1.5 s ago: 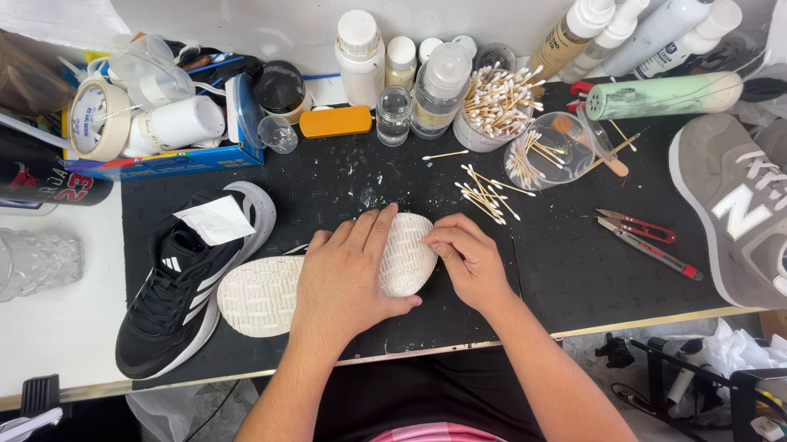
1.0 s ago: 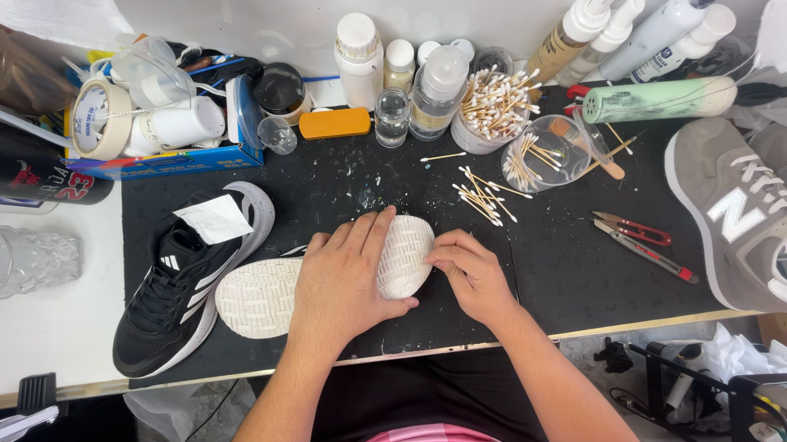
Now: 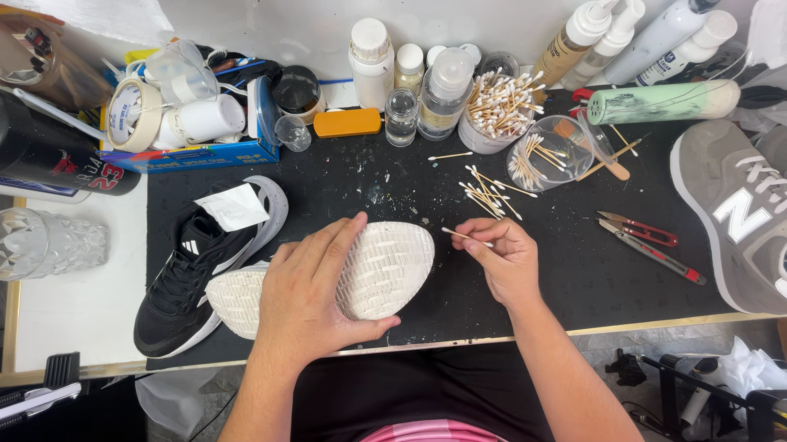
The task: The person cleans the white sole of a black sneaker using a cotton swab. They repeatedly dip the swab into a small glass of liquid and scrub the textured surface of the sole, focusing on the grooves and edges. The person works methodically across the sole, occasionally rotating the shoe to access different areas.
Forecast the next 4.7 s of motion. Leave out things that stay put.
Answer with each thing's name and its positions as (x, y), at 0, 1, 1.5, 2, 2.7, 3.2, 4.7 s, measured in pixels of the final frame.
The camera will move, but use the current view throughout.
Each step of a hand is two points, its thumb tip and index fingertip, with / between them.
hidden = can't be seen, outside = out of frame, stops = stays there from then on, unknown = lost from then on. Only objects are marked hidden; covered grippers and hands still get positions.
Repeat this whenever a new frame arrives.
black sneaker with white textured sole: (320, 284) (335, 279) (337, 270) stops
wooden cotton swab: (467, 237) (417, 117) (473, 231) (454, 246) stops
left hand: (394, 328)/(359, 217) (403, 323)/(399, 218) (408, 315)/(404, 211) (409, 315)/(404, 209) (410, 318)/(405, 210) (411, 316)/(409, 211) (413, 313)/(420, 209)
right hand: (470, 242)/(477, 239) (410, 114)/(417, 114) (469, 237)/(478, 232) (448, 251)/(445, 242) stops

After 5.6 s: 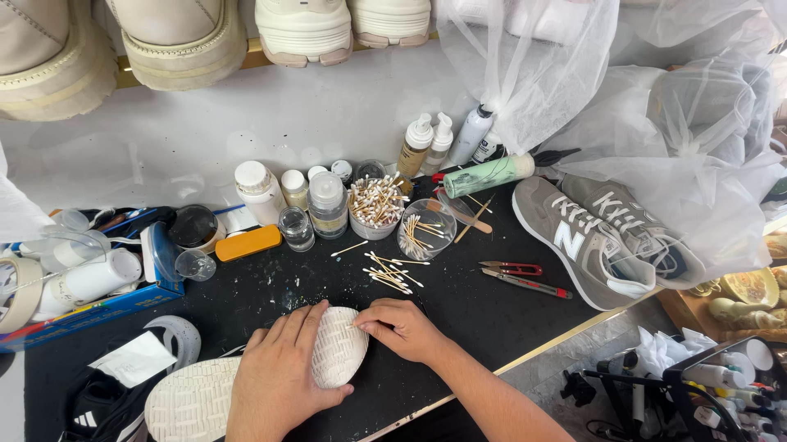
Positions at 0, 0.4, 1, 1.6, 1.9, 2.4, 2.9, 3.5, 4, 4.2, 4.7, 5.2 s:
wooden cotton swab: (365, 324) (366, 320) (366, 321) (366, 320) (370, 320) (379, 297) (361, 309) (344, 290) (330, 220) (370, 175) (380, 195) (382, 204)
left hand: (345, 399)/(324, 298) (346, 398)/(324, 297) (347, 399)/(324, 299) (345, 397)/(323, 298) (347, 399)/(325, 298) (341, 385)/(304, 289) (341, 391)/(309, 291) stops
right hand: (363, 325)/(355, 321) (363, 322)/(355, 320) (362, 324)/(355, 321) (362, 324)/(355, 321) (364, 323)/(358, 319) (381, 298)/(376, 296) (354, 316)/(348, 311) (345, 296)/(338, 288) (311, 215)/(303, 199) (366, 186)/(368, 160) (380, 201)/(386, 196) (378, 208)/(386, 203)

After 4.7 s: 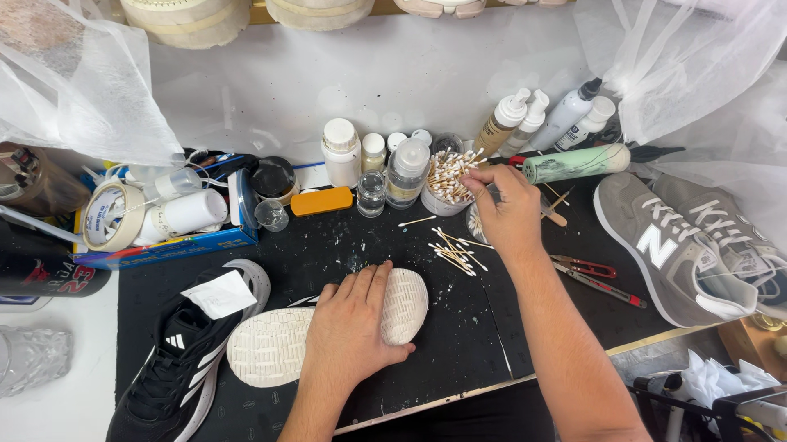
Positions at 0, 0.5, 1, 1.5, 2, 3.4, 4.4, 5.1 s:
wooden cotton swab: hidden hidden (474, 258) (482, 246) (384, 181) (431, 285) stops
right hand: (467, 180)/(475, 175) (463, 186)/(472, 183) (477, 264)/(476, 255) (483, 257)/(479, 239) (385, 182)/(384, 176) (435, 288)/(432, 284) (424, 290)/(420, 286) (424, 291)/(420, 286)

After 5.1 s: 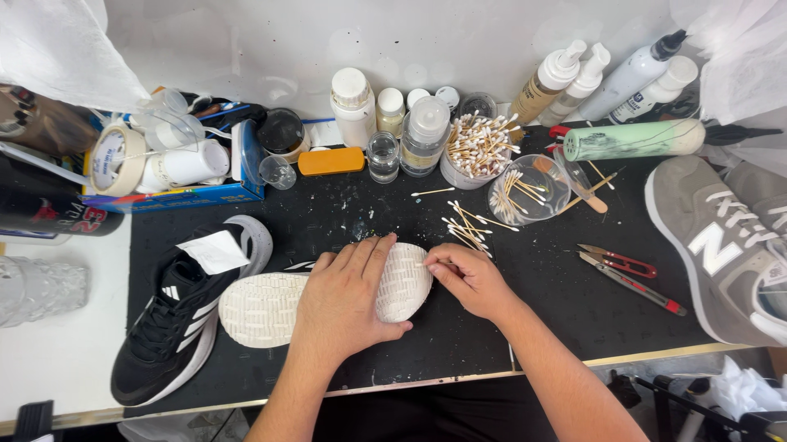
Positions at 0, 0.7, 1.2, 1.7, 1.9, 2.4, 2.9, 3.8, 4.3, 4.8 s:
wooden cotton swab: (438, 264) (437, 261) (439, 267) (440, 260) (444, 264) (441, 269) (441, 260) (439, 262) (426, 195) (388, 145)
right hand: (432, 268)/(428, 262) (433, 268)/(428, 261) (433, 269)/(428, 264) (434, 264)/(430, 260) (437, 266)/(433, 263) (435, 269)/(431, 266) (434, 264)/(430, 260) (435, 266)/(431, 263) (424, 197)/(423, 188) (391, 153)/(392, 145)

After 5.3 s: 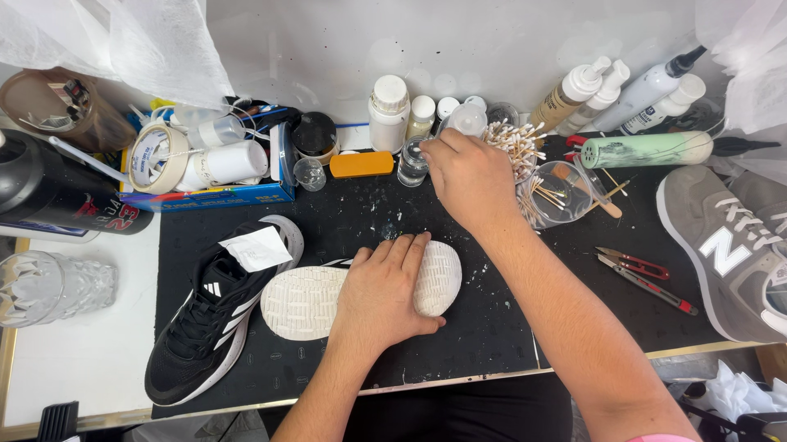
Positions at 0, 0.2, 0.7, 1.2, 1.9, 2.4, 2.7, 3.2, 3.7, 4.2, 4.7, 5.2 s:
black sneaker with white textured sole: (360, 292) (359, 293) (359, 294) (361, 294) (362, 296) (363, 291) (364, 293) (364, 293) (364, 293) (357, 304) (348, 310) (330, 313)
wooden cotton swab: (425, 150) (438, 157) (471, 268) (468, 266) (468, 267) (470, 266) (471, 268) (470, 262) (470, 269) (477, 249) stops
left hand: (433, 331)/(420, 234) (432, 331)/(420, 234) (433, 332)/(424, 235) (432, 332)/(424, 235) (433, 332)/(424, 236) (436, 329)/(425, 233) (437, 330)/(426, 233) (436, 332)/(426, 234) (435, 330)/(426, 233) (428, 321)/(398, 245) (421, 326)/(362, 251) (405, 339)/(360, 234)
right hand: (426, 156)/(425, 148) (441, 161)/(439, 154) (464, 271)/(466, 262) (462, 270)/(458, 260) (462, 267)/(460, 260) (466, 268)/(462, 262) (468, 268)/(463, 262) (468, 265)/(462, 260) (469, 267)/(464, 263) (476, 253)/(472, 249) (480, 251)/(481, 243) (481, 250)/(481, 229)

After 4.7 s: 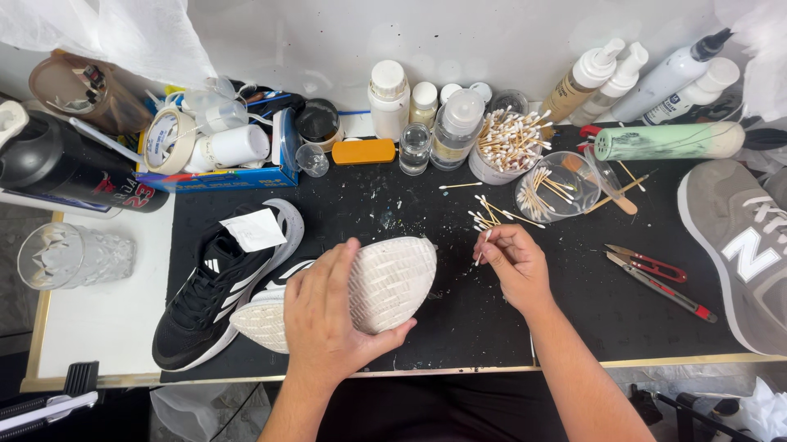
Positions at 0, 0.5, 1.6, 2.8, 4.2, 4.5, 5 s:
black sneaker with white textured sole: (334, 301) (314, 303) (346, 288) stops
wooden cotton swab: (482, 247) (486, 246) (427, 147) (457, 261) (455, 267) (456, 270) (459, 277)
left hand: (410, 321)/(349, 242) (391, 333)/(347, 225) (418, 327)/(411, 231) (420, 327)/(415, 230) stops
right hand: (485, 247)/(487, 239) (486, 246)/(487, 224) (430, 144)/(437, 139) (450, 267)/(446, 260) (449, 269)/(444, 263) (453, 274)/(450, 267) (453, 278)/(449, 272)

